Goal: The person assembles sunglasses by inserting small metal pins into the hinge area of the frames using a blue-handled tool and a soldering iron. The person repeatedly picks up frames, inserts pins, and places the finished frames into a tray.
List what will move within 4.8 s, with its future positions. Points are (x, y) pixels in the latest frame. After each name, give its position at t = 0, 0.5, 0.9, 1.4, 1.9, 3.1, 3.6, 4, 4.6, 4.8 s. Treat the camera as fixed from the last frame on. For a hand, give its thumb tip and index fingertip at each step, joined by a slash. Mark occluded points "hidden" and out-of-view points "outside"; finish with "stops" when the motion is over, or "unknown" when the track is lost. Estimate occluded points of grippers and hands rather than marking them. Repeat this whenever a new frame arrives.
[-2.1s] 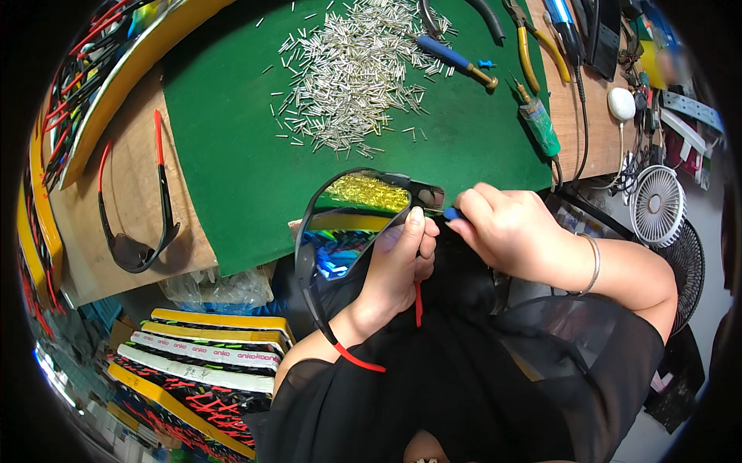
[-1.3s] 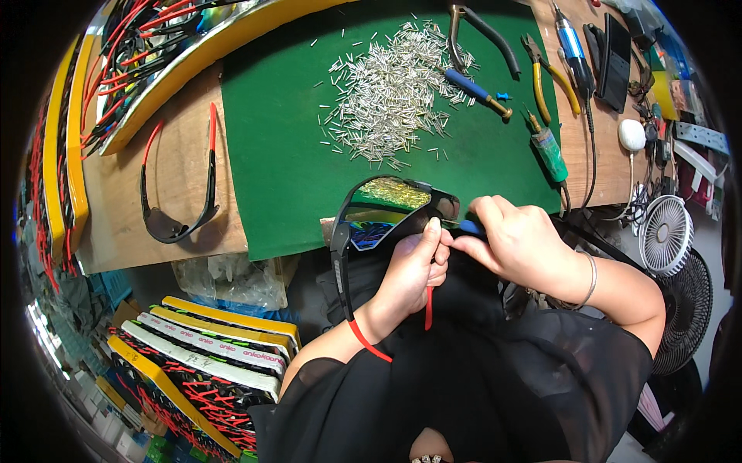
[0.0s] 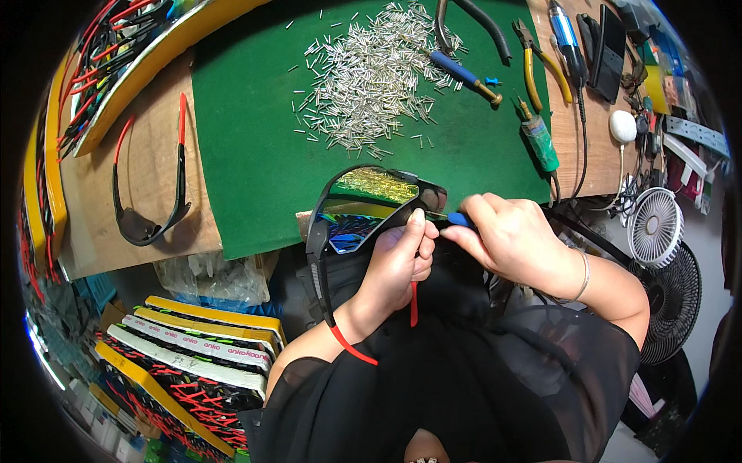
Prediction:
black sunglasses with red tips: (362, 204) (364, 205) (365, 205) (364, 204) (362, 204) (368, 206) (367, 206) (370, 202) (338, 250) (361, 255)
blue-handled brass pin tool: (468, 220) (469, 219) (471, 221) (472, 222) (469, 219) (474, 222) (471, 221) (477, 224) (451, 99) (450, 106)
right hand: (462, 232)/(477, 217) (459, 234)/(475, 212) (460, 231)/(478, 214) (460, 234)/(478, 211) (462, 228)/(479, 214) (460, 229)/(479, 214) (461, 230)/(478, 213) (467, 233)/(480, 213) (481, 91)/(485, 70) (515, 67)/(539, 66)

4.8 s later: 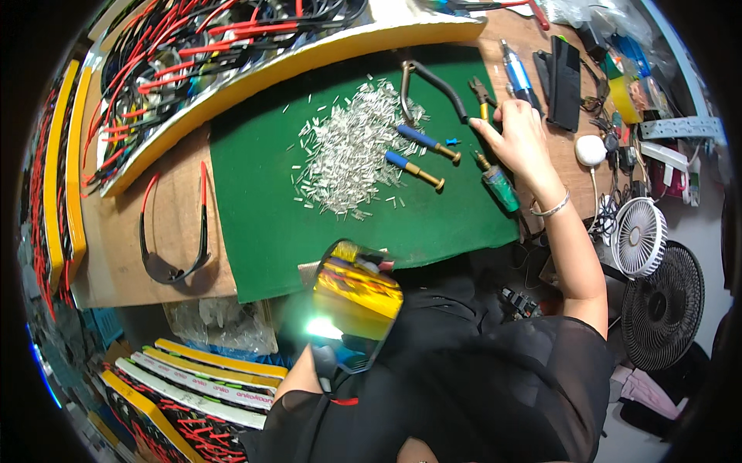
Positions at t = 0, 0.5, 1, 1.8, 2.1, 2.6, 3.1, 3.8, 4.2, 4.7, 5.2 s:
black sunglasses with red tips: (354, 299) (315, 268) (369, 278) (365, 281) (366, 282) (258, 247) (346, 241) (426, 213) (425, 245) (380, 245) (360, 247)
yellow-handled cutting pliers: (487, 106) (483, 238) (433, 300) (433, 298) (443, 303) (487, 268) (485, 111) stops
left hand: (355, 249)/(377, 250) (348, 250)/(365, 250) (341, 270)/(366, 263) (344, 263)/(362, 267) (366, 258)/(375, 274) (334, 248)/(353, 261) (383, 250)/(396, 261) (399, 279)/(413, 263) (403, 281)/(417, 267) (400, 273)/(416, 287) (399, 272)/(413, 285)
right hand: (477, 123)/(499, 117) (476, 261)/(477, 220) (418, 312)/(412, 287) (420, 313)/(415, 294) (433, 312)/(430, 291) (484, 283)/(484, 251) (473, 130)/(490, 94) (415, 241)/(411, 240) (427, 248)/(421, 245) (448, 252)/(446, 220) (485, 202)/(490, 172)

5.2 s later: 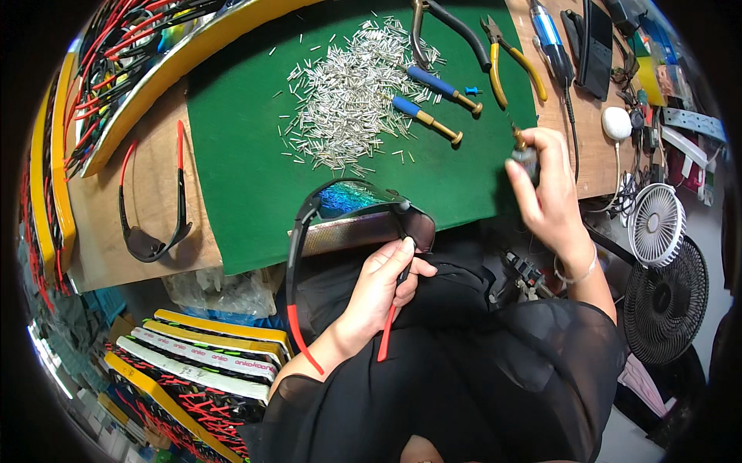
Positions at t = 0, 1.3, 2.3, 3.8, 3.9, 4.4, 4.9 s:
black sunglasses with red tips: (362, 208) (358, 206) (371, 199) (358, 206) (354, 206) (350, 221) (353, 225)
green-handled brass-tipped tool: (527, 162) (473, 189) (469, 260) (457, 250) (457, 247) stops
right hand: (511, 165)/(520, 129) (461, 205)/(441, 174) (464, 266)/(443, 244) (457, 254)/(461, 244) (454, 251)/(461, 241) (454, 249)/(462, 234) (453, 257)/(457, 232)

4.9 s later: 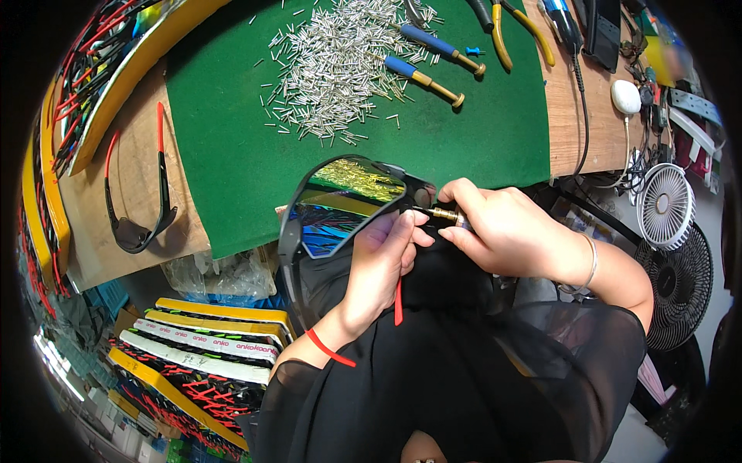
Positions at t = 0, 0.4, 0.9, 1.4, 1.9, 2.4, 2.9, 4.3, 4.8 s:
black sunglasses with red tips: (345, 199) (381, 195) (367, 196) (378, 182) (326, 160) (388, 159) (424, 133) (154, 228) (138, 240)
black sunglasses with red tips: (136, 235) (136, 235) (136, 235) (136, 235) (136, 235) (136, 235) (136, 235) (136, 235) (151, 250)
green-handled brass-tipped tool: (466, 220) (470, 219) (469, 211) (461, 215) (521, 116) (534, 117) stops
left hand: (406, 212)/(420, 217) (407, 217)/(417, 216) (403, 212)/(415, 209) (403, 210)/(415, 210) (389, 199)/(402, 188) (407, 199)/(415, 177) (388, 195)/(368, 150) (122, 231)/(135, 225) (126, 243)/(129, 230)
right hand: (456, 231)/(459, 203) (461, 231)/(456, 198) (456, 222)/(449, 198) (443, 227)/(444, 199) (510, 133)/(515, 103) (429, 162)/(415, 132) (429, 166)/(431, 182) (402, 163)/(396, 151) (190, 250)/(166, 227)

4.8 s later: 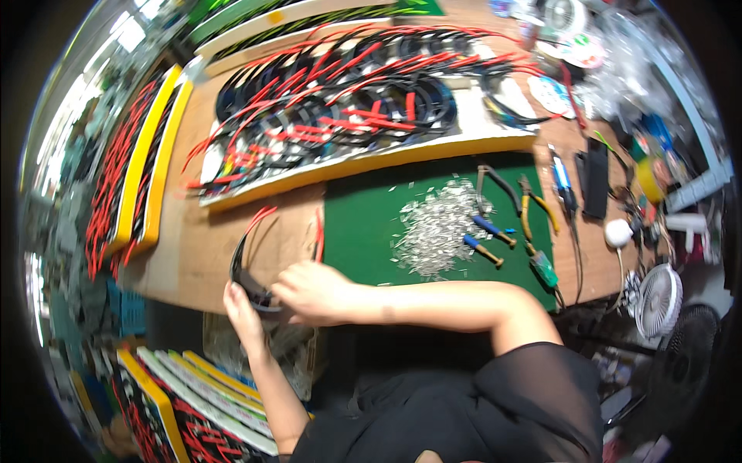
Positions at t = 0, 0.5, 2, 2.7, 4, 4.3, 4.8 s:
black sunglasses with red tips: (255, 289) (348, 274) (478, 98) (477, 108) stops
black sunglasses with red tips: (267, 301) (351, 283) (491, 98) (491, 107) stops
black sunglasses with red tips: hidden hidden (427, 98) (349, 181) (288, 272) (269, 288) (175, 355)
black sunglasses with red tips: hidden hidden (435, 88) (376, 124) (315, 254) (311, 261) (285, 274)
left hand: (234, 285)/(234, 278) (234, 296)/(231, 285) (446, 123)/(435, 114) (327, 215)/(326, 186) (299, 270)/(292, 264) (269, 292)/(252, 292) (197, 356)/(166, 353)
right hand: (304, 316)/(297, 291) (384, 284)/(390, 285) (481, 126)/(490, 117) (486, 142)/(491, 120) (324, 256)/(342, 267) (337, 249)/(337, 236) (317, 275)/(308, 263)

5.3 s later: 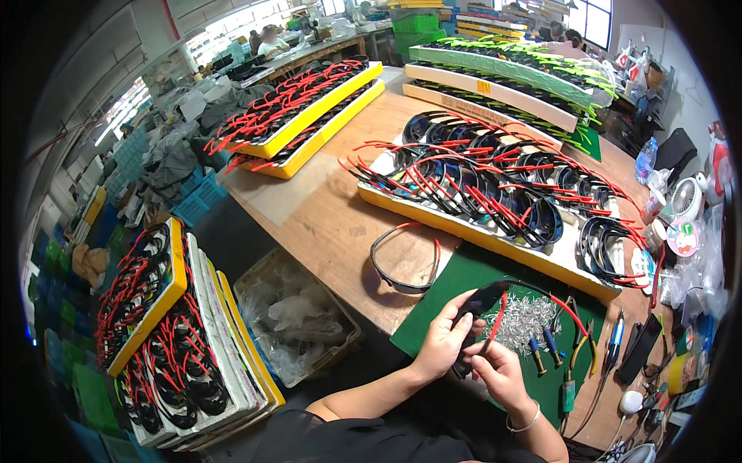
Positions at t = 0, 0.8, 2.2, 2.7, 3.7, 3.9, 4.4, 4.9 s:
blue-handled brass pin tool: (537, 355) (537, 355) (537, 355) (537, 355) (510, 423) (507, 421) (507, 420) (506, 415)
black sunglasses with red tips: (473, 322) (526, 353) (521, 392) (487, 382) (473, 373) (473, 372) (472, 376) (466, 377)
left hand: (469, 316)/(471, 292) (512, 376)/(511, 380) (494, 406)/(499, 404) (479, 416)/(482, 423) (485, 402)/(487, 417) stops
right hand: (471, 362)/(467, 354) (490, 398)/(492, 388) (545, 385)/(558, 367) (532, 390)/(545, 365) (509, 428)/(512, 419) (504, 425)/(507, 417) stops

